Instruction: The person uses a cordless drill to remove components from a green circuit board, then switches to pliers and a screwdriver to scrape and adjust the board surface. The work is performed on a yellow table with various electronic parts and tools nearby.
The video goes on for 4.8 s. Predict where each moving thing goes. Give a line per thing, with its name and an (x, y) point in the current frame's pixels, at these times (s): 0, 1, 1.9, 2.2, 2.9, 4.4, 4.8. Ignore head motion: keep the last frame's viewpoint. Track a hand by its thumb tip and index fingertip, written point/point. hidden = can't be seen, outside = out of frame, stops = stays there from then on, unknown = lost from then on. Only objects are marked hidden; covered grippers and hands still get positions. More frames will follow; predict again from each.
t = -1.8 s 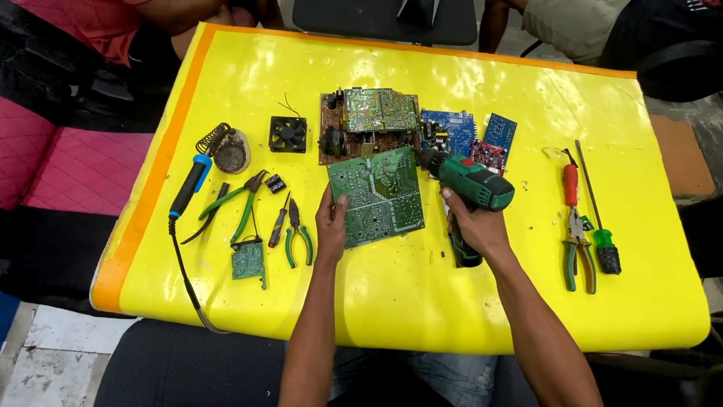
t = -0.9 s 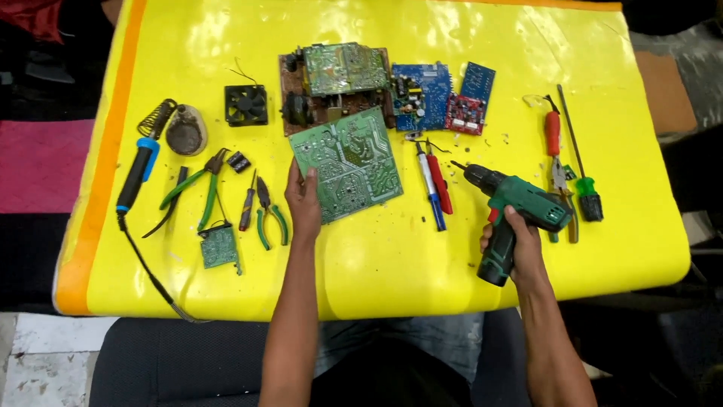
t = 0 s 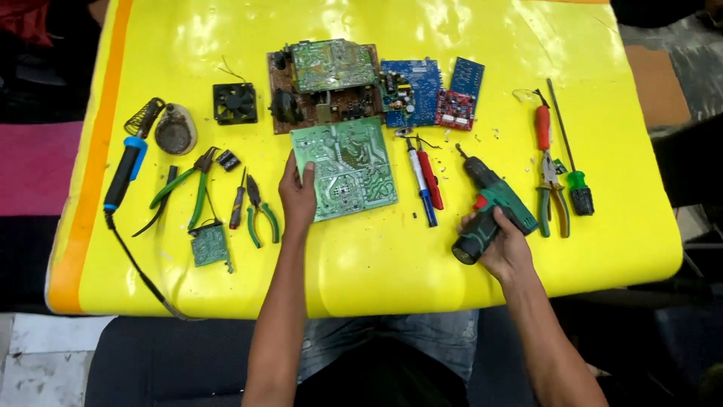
green cordless drill: (493, 206) (511, 198) stops
small red-handled screwdriver: (238, 201) (238, 201) (238, 201) (238, 201) (238, 201) (239, 198) (334, 209)
left hand: (308, 166)/(294, 150) (318, 165)/(297, 155) (259, 207)/(245, 197) (241, 212)/(215, 208) (253, 207)/(233, 206) (236, 213)/(233, 214) (326, 219)/(327, 217)
right hand: (492, 208)/(477, 212) (496, 207)/(496, 235) (355, 214)/(359, 191) (360, 213)/(363, 194) (360, 211)/(360, 196) (364, 211)/(362, 198) (335, 229)/(325, 208)

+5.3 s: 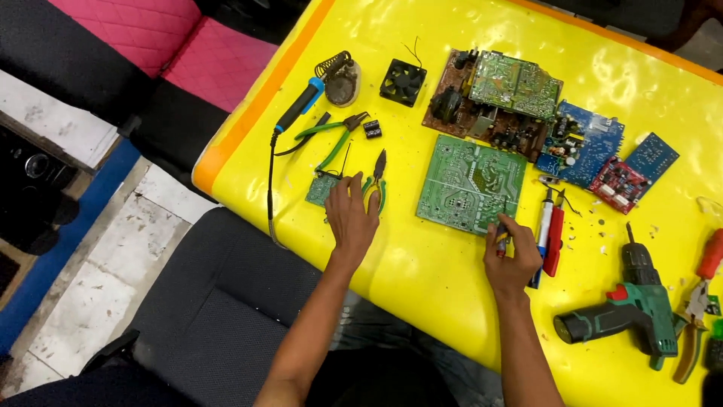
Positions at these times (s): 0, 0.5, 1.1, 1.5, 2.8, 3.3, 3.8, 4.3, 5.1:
small green-handled pliers: (377, 180) (383, 182) (412, 185) (412, 174) (437, 191) (429, 177) (439, 171) (446, 181) (447, 182)
small red-handled screwdriver: (502, 235) (496, 227) (496, 227) (496, 226) (548, 222) (522, 221) (533, 217) (503, 208) (510, 209)
left hand: (374, 191)/(361, 175) (376, 188)/(372, 179) (417, 187)/(416, 176) (416, 170)/(419, 160) (442, 182)/(442, 167) (429, 170)/(431, 158) (442, 164)/(443, 152) (455, 178)/(452, 167) (455, 180)/(455, 168)
right hand: (493, 225)/(499, 214) (488, 219)/(490, 209) (488, 219)/(490, 209) (487, 221)/(490, 209) (538, 210)/(547, 192) (498, 217)/(528, 198) (523, 207)/(536, 191) (498, 199)/(504, 188) (505, 201)/(509, 192)

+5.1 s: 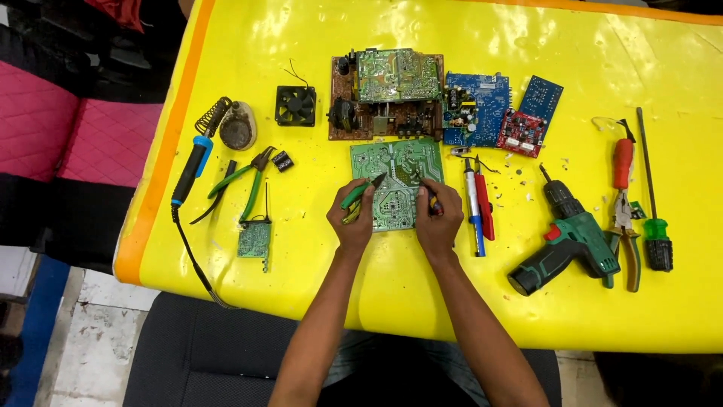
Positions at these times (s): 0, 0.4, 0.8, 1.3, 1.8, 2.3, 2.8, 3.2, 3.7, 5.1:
small red-handled screwdriver: (430, 194) (429, 179) (426, 184) (426, 186) (425, 186) (421, 187) (419, 190) (421, 190) (426, 185) (433, 189)
right hand: (423, 189)/(424, 179) (418, 174)/(420, 164) (418, 177)/(419, 166) (419, 179)/(418, 168) (417, 179)/(416, 170) (413, 182)/(412, 173) (411, 183)/(408, 174) (414, 183)/(413, 175) (418, 181)/(418, 170) (425, 182)/(425, 172)

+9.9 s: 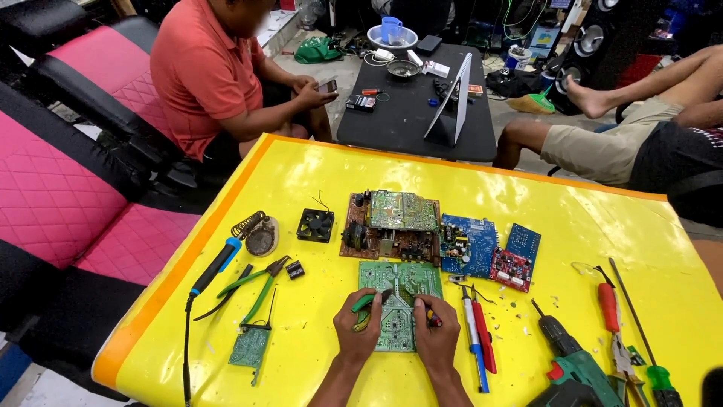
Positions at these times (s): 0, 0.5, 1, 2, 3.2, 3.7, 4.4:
right hand: (418, 303)/(416, 298) (419, 303)/(418, 296) (420, 303)/(418, 297) (423, 304)/(418, 300) (431, 301)/(423, 300) (434, 303)/(423, 304) (428, 300)/(422, 300)

